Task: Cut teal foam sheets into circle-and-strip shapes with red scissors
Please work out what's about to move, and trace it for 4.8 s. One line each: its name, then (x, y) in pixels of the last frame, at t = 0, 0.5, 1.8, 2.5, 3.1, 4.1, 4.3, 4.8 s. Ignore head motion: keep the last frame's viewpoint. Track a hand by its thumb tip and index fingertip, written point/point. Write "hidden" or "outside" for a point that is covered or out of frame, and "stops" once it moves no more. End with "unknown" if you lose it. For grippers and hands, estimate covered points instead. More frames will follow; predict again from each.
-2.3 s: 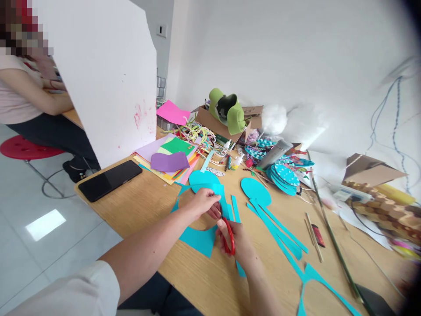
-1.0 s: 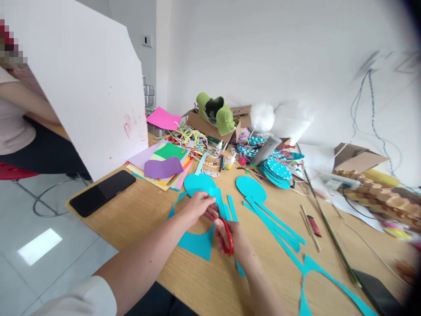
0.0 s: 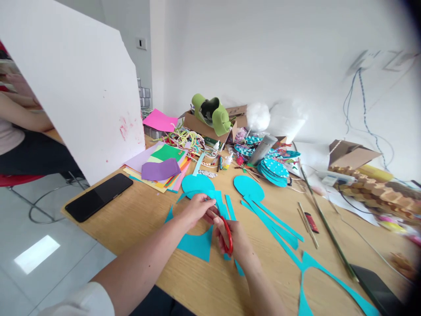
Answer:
red scissors: (225, 233) (225, 233) (227, 232) (228, 230) (228, 230) (266, 262) stops
teal foam strip: (222, 212) (223, 213) (223, 238) (223, 245) (224, 246) (237, 253) stops
left hand: (219, 200)/(214, 205) (220, 201)/(214, 206) (222, 205)/(216, 210) (221, 209)/(217, 211) (222, 211)/(218, 212) (216, 198)/(211, 204) (218, 205)/(211, 213) (200, 234)/(190, 241)
right hand: (214, 215)/(215, 237) (214, 215)/(213, 235) (216, 212)/(214, 233) (217, 212)/(215, 231) (217, 212)/(216, 231) (262, 255)/(270, 268) (268, 256)/(271, 264) (271, 260)/(270, 263)

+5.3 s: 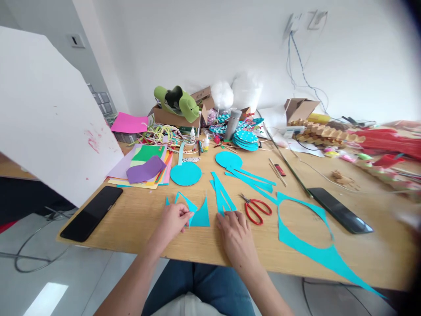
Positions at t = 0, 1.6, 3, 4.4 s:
squarish teal foam sheet with round cutout: (195, 216) (182, 216) stops
long pointed teal foam offcut: (324, 255) (354, 224) (181, 194) (206, 201)
left hand: (191, 212)/(187, 221) (199, 225)/(198, 212) unknown
right hand: (224, 225)/(216, 216) (391, 231)/(392, 245) (196, 99)/(222, 124) (239, 204)/(235, 213)

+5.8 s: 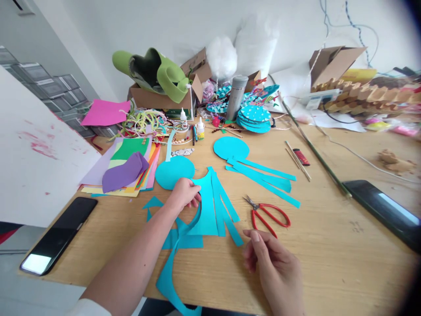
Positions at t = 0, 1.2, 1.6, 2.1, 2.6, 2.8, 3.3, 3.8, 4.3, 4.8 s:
long pointed teal foam offcut: (203, 215) (188, 181) (187, 183) (188, 185) (187, 186) (187, 189) (191, 197) (190, 217) (194, 217) (190, 219)
left hand: (200, 189)/(199, 193) (167, 175)/(168, 177) (169, 179)/(170, 187) (163, 182)/(170, 180) (161, 184)/(170, 177) (160, 187)/(167, 184) (131, 175)/(169, 194) (176, 231)/(191, 230) (182, 231)/(186, 233) (185, 231)/(184, 231)
right hand: (252, 234)/(244, 240) (206, 188)/(213, 189) (209, 185)/(216, 190) (214, 186)/(213, 189) (215, 186)/(211, 181) (216, 187)/(214, 186) (232, 181)/(224, 194) (198, 207)/(203, 216) (204, 189)/(196, 212) (192, 214)/(197, 219)

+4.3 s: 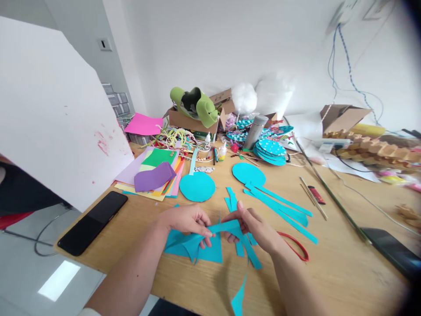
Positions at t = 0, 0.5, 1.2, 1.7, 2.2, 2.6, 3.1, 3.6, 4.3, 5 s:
long pointed teal foam offcut: (224, 227) (219, 229) (223, 224) (226, 224) (225, 224) (223, 221) (225, 212) (223, 213) (222, 215) (223, 218)
left hand: (216, 237)/(214, 243) (216, 239)/(211, 240) (223, 227)/(218, 234) (223, 225)/(216, 236) (223, 224)/(215, 235) (223, 225)/(218, 232) (215, 221)/(216, 228) (213, 217)/(213, 224) (214, 222)/(211, 231) (217, 222)/(217, 227)
right hand: (236, 204)/(223, 225) (222, 225)/(224, 231) (224, 215)/(226, 228) (227, 210)/(231, 226) (225, 212)/(230, 225) (226, 217)/(229, 221) (240, 207)/(241, 211) (238, 206)/(240, 211) (234, 207)/(240, 217) (231, 211)/(235, 218)

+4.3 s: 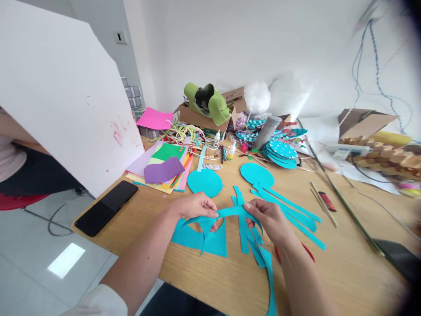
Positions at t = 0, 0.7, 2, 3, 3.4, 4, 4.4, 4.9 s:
long pointed teal foam offcut: (230, 212) (232, 214) (233, 222) (228, 224) (231, 217) (233, 211) (233, 200) (232, 199)
left hand: (223, 217)/(218, 225) (225, 218)/(225, 223) (224, 224)/(218, 230) (230, 224)/(221, 230) (227, 225)/(224, 229) (224, 213)/(225, 222) (220, 208)/(223, 195) (214, 196)/(217, 192)
right hand: (244, 204)/(248, 216) (241, 208)/(243, 215) (238, 209)/(234, 220) (228, 219)/(233, 225) (239, 214)/(243, 220) (246, 208)/(247, 212) (251, 202)/(253, 207) (252, 203)/(255, 209)

